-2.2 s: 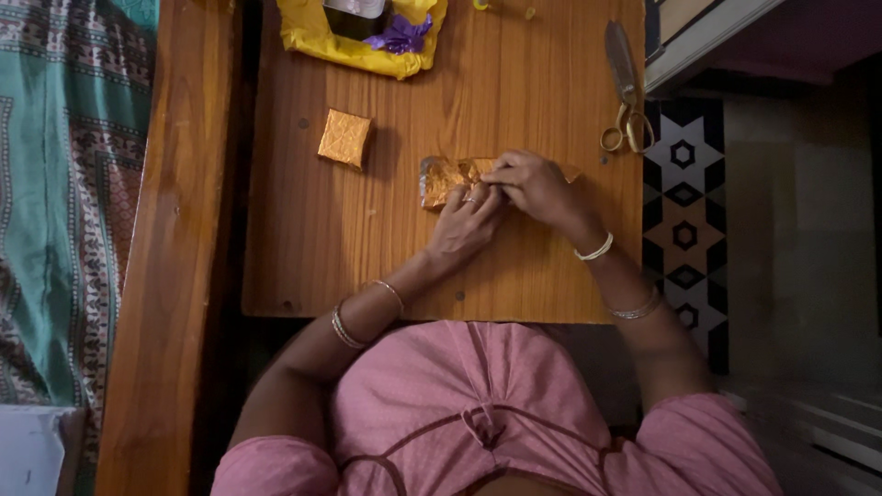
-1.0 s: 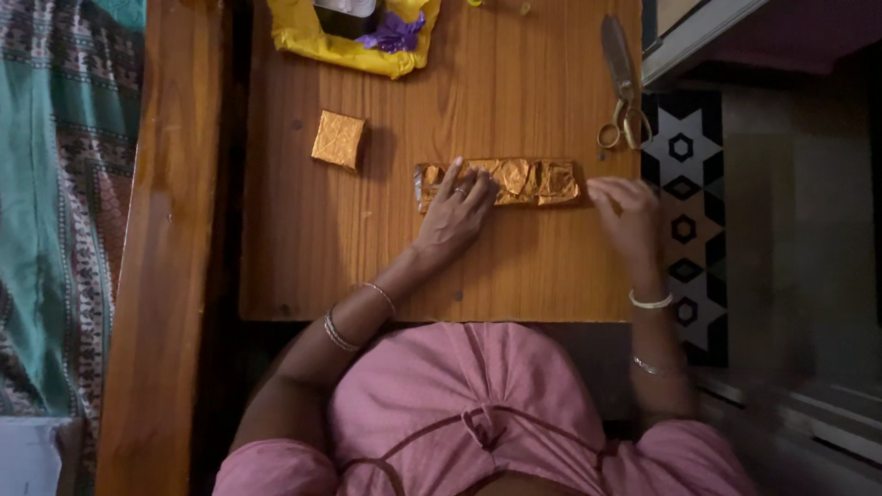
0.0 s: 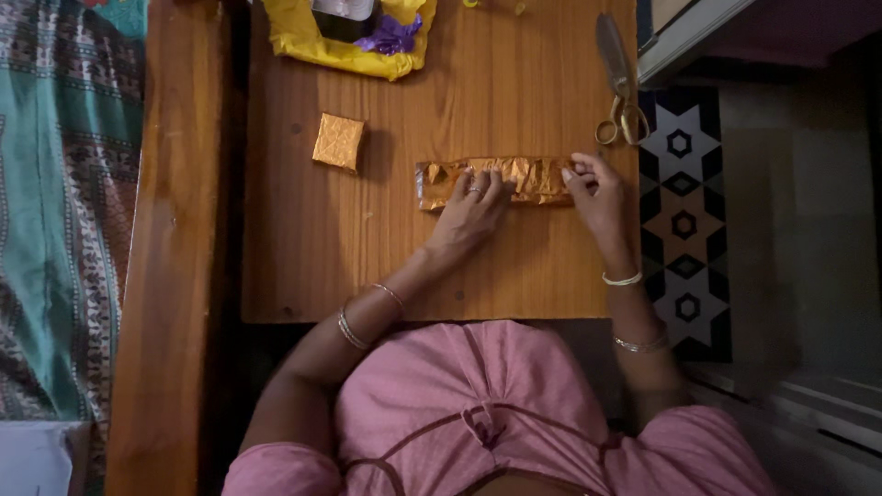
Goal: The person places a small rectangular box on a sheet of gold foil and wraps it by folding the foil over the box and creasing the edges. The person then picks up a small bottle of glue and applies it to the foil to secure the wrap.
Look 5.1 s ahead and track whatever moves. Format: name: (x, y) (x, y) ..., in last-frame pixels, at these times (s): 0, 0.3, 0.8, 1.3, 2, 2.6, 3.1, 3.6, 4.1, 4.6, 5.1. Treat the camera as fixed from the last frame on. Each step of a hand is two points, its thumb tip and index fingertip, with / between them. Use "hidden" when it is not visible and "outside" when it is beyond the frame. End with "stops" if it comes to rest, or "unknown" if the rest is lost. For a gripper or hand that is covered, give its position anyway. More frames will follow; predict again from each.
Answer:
right hand: (564, 173)/(574, 156) (549, 181)/(575, 149) (544, 194)/(575, 173) (559, 184)/(567, 186) (540, 185)/(543, 168) (533, 185)/(531, 172) (566, 171)/(564, 162) (556, 193)/(560, 179) (560, 195)/(556, 186) (564, 197)/(561, 186) (587, 185)/(585, 170)

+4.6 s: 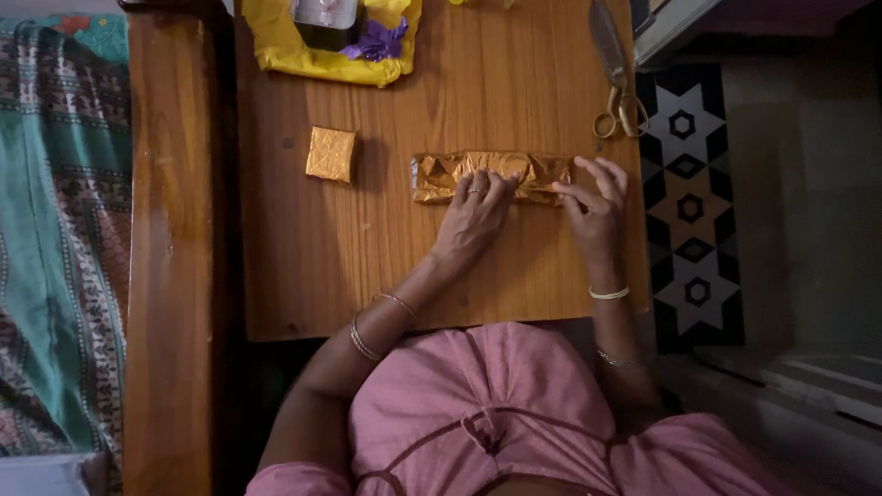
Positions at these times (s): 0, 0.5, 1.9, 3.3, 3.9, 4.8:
long gold foil-wrapped box: (493, 178) (494, 178) (458, 186) (457, 190) (457, 186) (473, 230)
small yellow glue bottle: (456, 1) (456, 1) (456, 1) (456, 1) (456, 1) (480, 47)
left hand: (495, 205)/(512, 169) (499, 208)/(519, 174) (471, 205)/(459, 201) (459, 221)/(457, 210) (457, 217)/(455, 207) (472, 252)/(471, 241)
right hand: (562, 193)/(558, 183) (585, 181)/(582, 165) (476, 127)/(472, 115) (468, 148)/(466, 145) (459, 125)/(446, 124) (476, 63)/(490, 36)

